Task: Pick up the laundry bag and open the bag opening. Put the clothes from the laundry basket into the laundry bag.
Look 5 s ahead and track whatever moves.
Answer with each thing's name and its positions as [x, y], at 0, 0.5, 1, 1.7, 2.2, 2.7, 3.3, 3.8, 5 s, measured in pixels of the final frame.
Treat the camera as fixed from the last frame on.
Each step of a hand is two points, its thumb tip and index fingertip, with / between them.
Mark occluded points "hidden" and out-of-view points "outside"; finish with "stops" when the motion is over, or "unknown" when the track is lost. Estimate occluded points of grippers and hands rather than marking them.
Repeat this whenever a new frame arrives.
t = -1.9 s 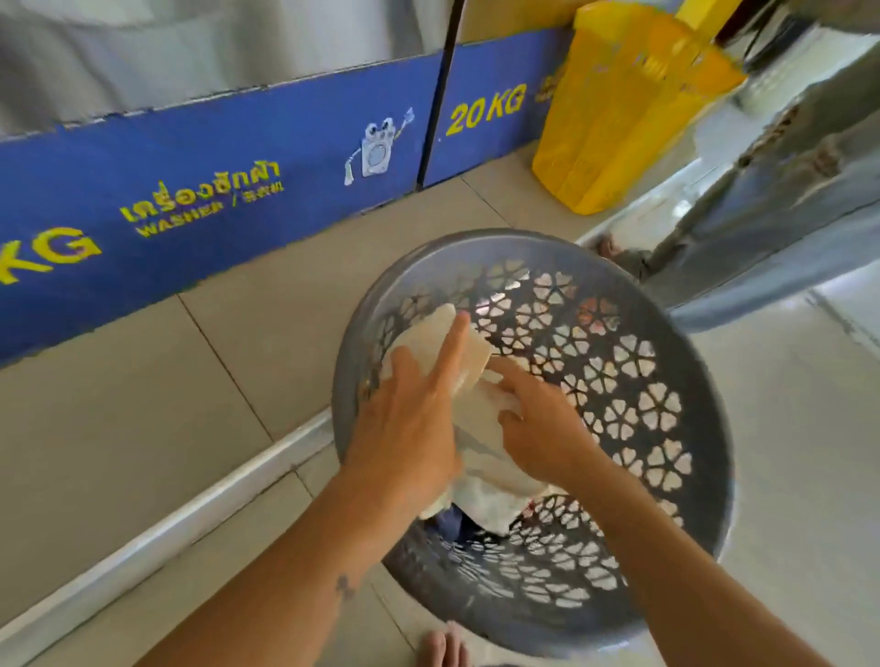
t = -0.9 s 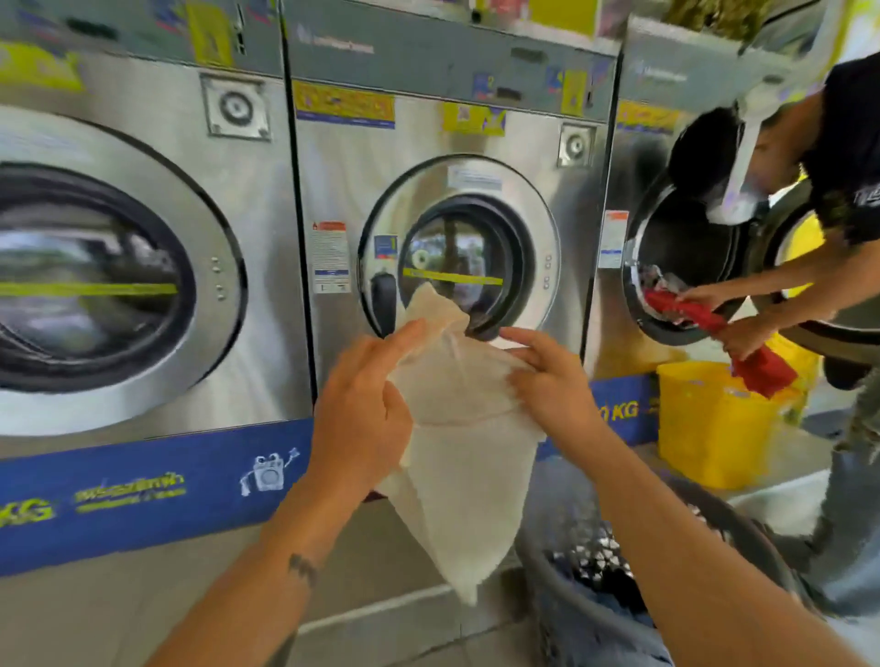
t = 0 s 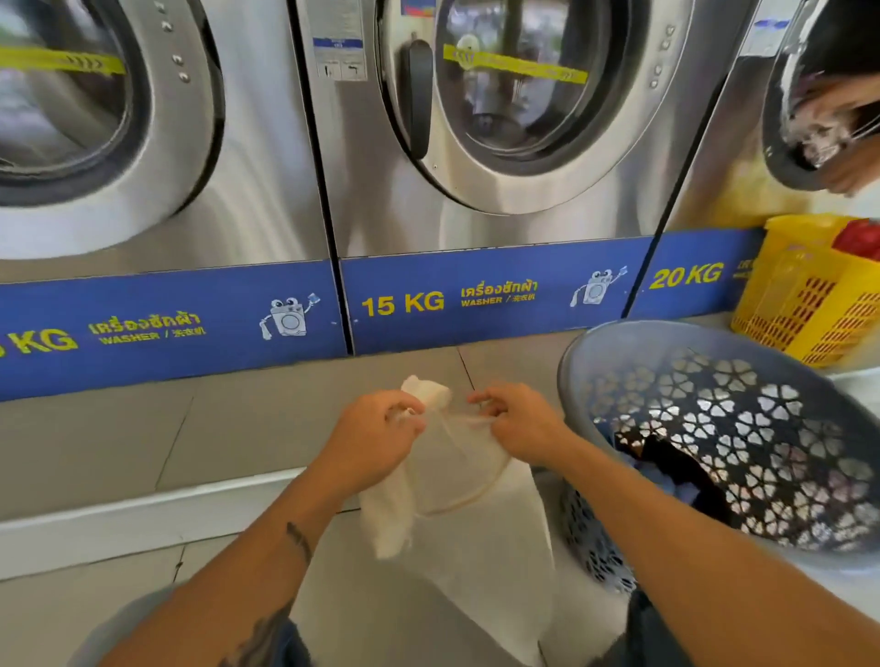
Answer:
white mesh laundry bag: [461, 509] [471, 458] [462, 484] [457, 488] [459, 486] [470, 503] [507, 457] [518, 435] [507, 397]
blue garment: [663, 481] [663, 481] [663, 481] [663, 481] [663, 481] [663, 481] [663, 481] [635, 486] [560, 378]
left hand: [421, 419]/[428, 412] [455, 424]/[416, 398] [445, 439]/[428, 402] [461, 441]/[458, 437] [448, 435]/[456, 437] [469, 444]/[508, 454] [502, 413]/[533, 370] [507, 374]/[534, 349] [497, 341]/[530, 312]
right hand: [505, 429]/[469, 406] [518, 424]/[490, 392] [496, 444]/[476, 402] [487, 399]/[485, 406] [491, 394]/[490, 396] [517, 380]/[531, 367] [625, 402]/[610, 374] [590, 482]/[583, 423] [557, 366]/[571, 343]

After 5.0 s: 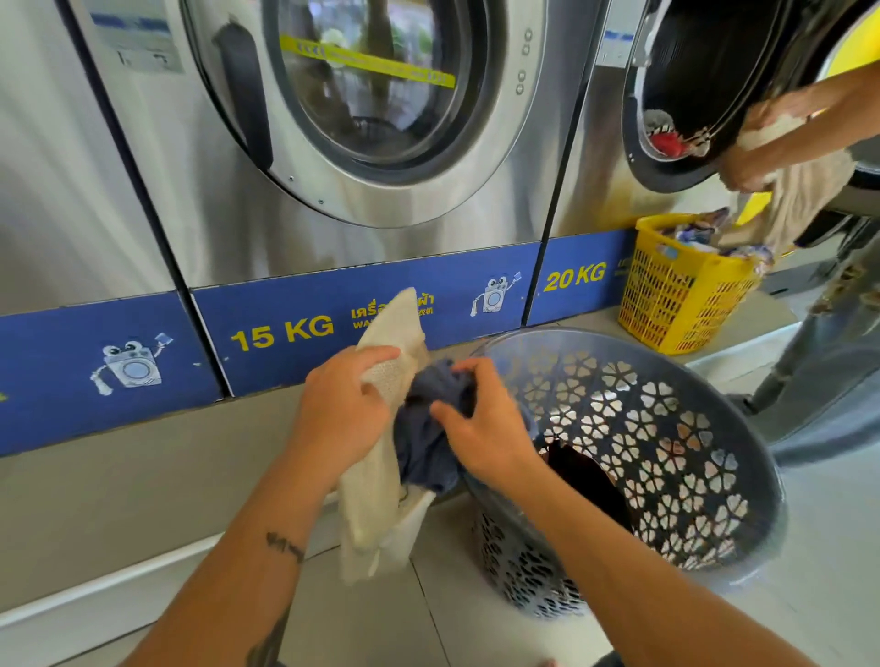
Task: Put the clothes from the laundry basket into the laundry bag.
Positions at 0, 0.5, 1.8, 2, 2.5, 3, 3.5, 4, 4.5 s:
white mesh laundry bag: [378, 454] [370, 467] [368, 473] [367, 477] [358, 491] [356, 507] [359, 573] [363, 579] [386, 564]
blue garment: [433, 426] [438, 431] [440, 458] [423, 456] [418, 465] [387, 501] [357, 542] [360, 548] [394, 539]
left hand: [361, 388]/[398, 348] [350, 394]/[388, 355] [351, 404]/[383, 360] [354, 403]/[389, 361] [339, 409]/[372, 363] [330, 431]/[359, 386] [277, 492]/[316, 469] [303, 511]/[327, 476] [358, 484]/[371, 447]
right hand: [435, 406]/[449, 378] [432, 442]/[464, 363] [452, 437]/[464, 416] [393, 450]/[427, 390] [441, 468]/[432, 430] [393, 509]/[372, 486] [393, 546]/[391, 518] [424, 540]/[417, 517] [481, 423]/[454, 396]

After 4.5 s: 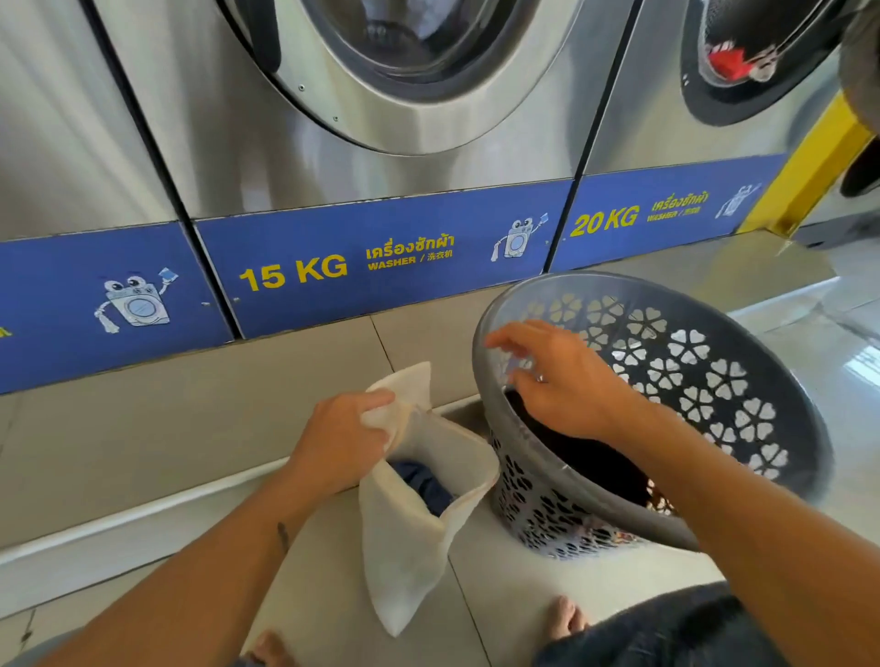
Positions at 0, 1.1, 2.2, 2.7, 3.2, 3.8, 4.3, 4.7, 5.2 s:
white mesh laundry bag: [413, 509] [426, 468] [398, 467] [397, 480] [388, 478] [395, 475] [373, 479] [391, 478] [384, 479]
blue garment: [422, 485] [440, 453] hidden hidden hidden hidden hidden hidden hidden
black garment: [584, 454] [575, 451] [481, 417] [464, 412] [467, 415] [446, 394] [462, 422] [453, 408] [455, 409]
left hand: [382, 430]/[395, 393] [395, 389]/[413, 355] [366, 364]/[387, 313] [373, 363]/[393, 311] [358, 355]/[377, 305] [363, 357]/[383, 306] [357, 355]/[376, 307] [374, 360]/[393, 311] [364, 359]/[381, 309]
right hand: [517, 371]/[487, 341] [504, 426]/[505, 417] [503, 400]/[504, 362] [487, 373]/[497, 371] [508, 357]/[489, 318] [476, 378]/[489, 354] [494, 407]/[496, 324] [479, 385]/[490, 353] [473, 401]/[465, 320]

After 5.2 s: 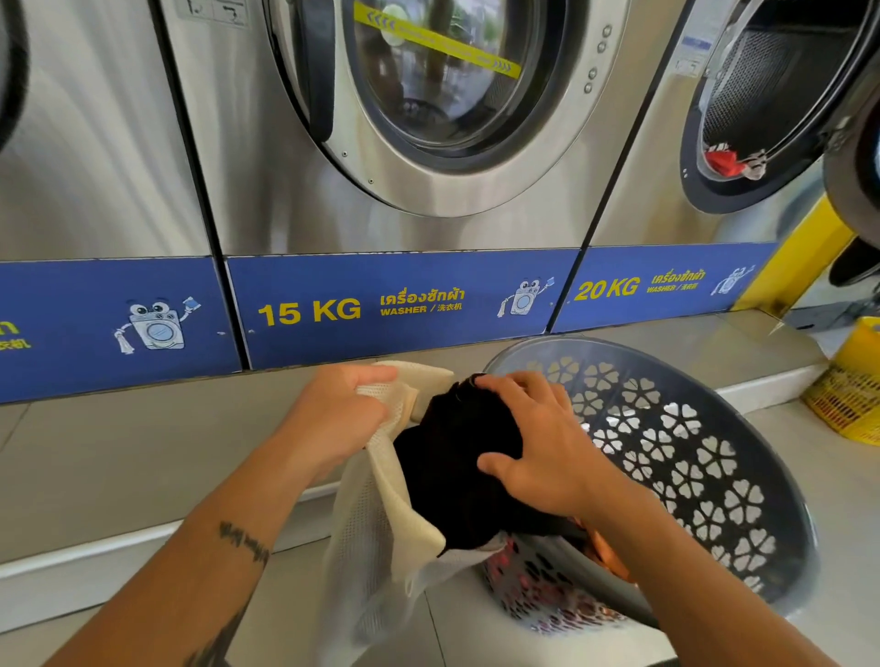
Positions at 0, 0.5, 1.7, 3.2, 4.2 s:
white mesh laundry bag: [385, 529] [389, 533] [358, 602] [384, 583] [427, 553]
black garment: [461, 465] [438, 470] [361, 538] [400, 565] [448, 549]
orange garment: [605, 553] [605, 553] [605, 553] [605, 553] [584, 511]
left hand: [378, 407]/[398, 360] [376, 414]/[397, 363] [299, 518]/[329, 478] [336, 555]/[360, 493] [406, 505]/[409, 461]
right hand: [478, 458]/[476, 377] [445, 467]/[421, 425] [370, 552]/[363, 510] [442, 613]/[415, 577] [544, 475]/[524, 453]

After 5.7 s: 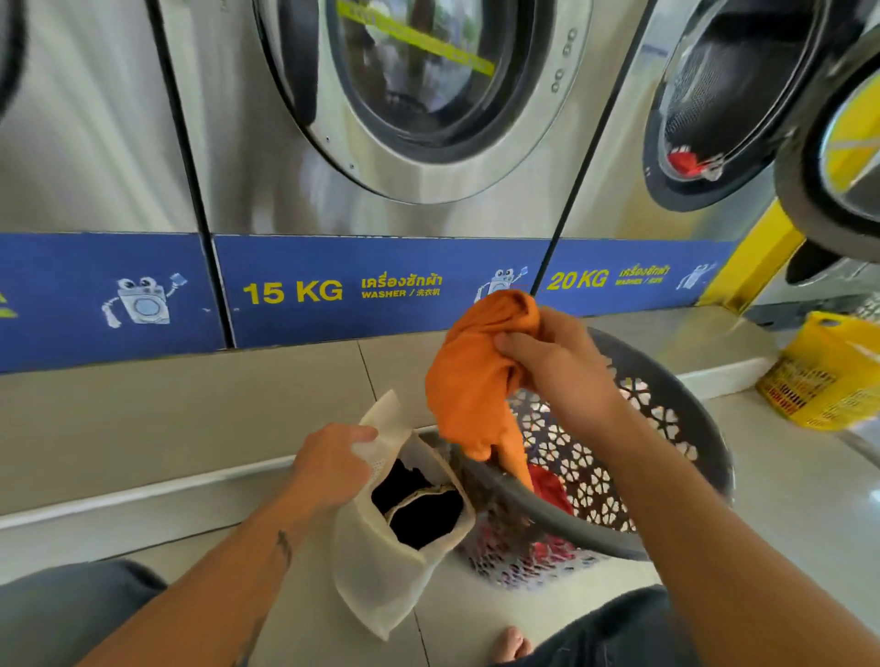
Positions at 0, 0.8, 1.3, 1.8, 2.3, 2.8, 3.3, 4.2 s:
white mesh laundry bag: [392, 529] [371, 544] [349, 547] [349, 548] [327, 548] [342, 533] [334, 537] [345, 537]
orange garment: [478, 378] [412, 443] [432, 446] [410, 472] [363, 515] [386, 515] [367, 505] [351, 493]
left hand: [354, 465]/[376, 430] [339, 465]/[354, 429] [325, 468]/[340, 428] [319, 468]/[340, 429] [299, 477]/[314, 443] [305, 474]/[330, 442] [305, 474]/[322, 433] [288, 472]/[317, 431]
right hand: [490, 343]/[487, 332] [443, 435]/[421, 402] [368, 511]/[368, 459] [427, 456]/[424, 437] [331, 527]/[312, 509] [346, 514]/[338, 478] [375, 569]/[383, 493] [382, 532]/[391, 494]

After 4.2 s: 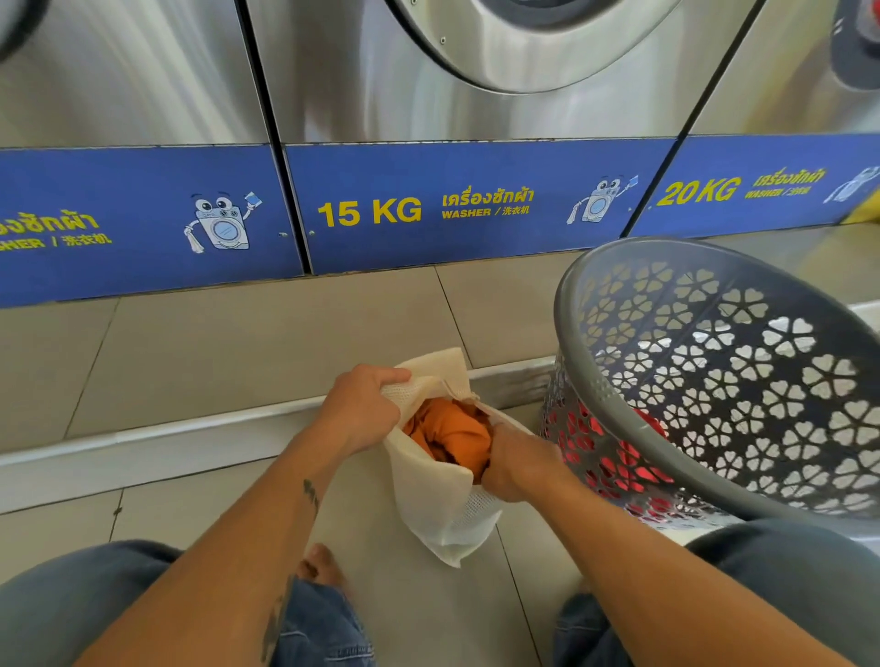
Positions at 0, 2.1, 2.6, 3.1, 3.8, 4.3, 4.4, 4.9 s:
white mesh laundry bag: [443, 474] [500, 433] [487, 434] [499, 464] [485, 480] [480, 481] [480, 482] [454, 492]
orange garment: [450, 433] [522, 426] [513, 428] [512, 439] [497, 450] [493, 447] [490, 447] [441, 435]
red garment: [635, 443] [628, 456] [633, 441] [653, 376] [572, 367] [563, 367] [561, 368] [558, 405]
left hand: [385, 408]/[411, 367] [489, 381]/[499, 349] [485, 387]/[494, 358] [466, 394]/[480, 358] [438, 409]/[450, 372] [434, 409]/[445, 368] [432, 410]/[441, 369] [422, 408]/[429, 373]
right hand: [478, 471]/[483, 432] [580, 439]/[565, 384] [579, 447]/[575, 441] [672, 359]/[648, 349] [570, 374]/[613, 317] [590, 377]/[596, 345] [607, 359]/[602, 325] [505, 473]/[474, 390]

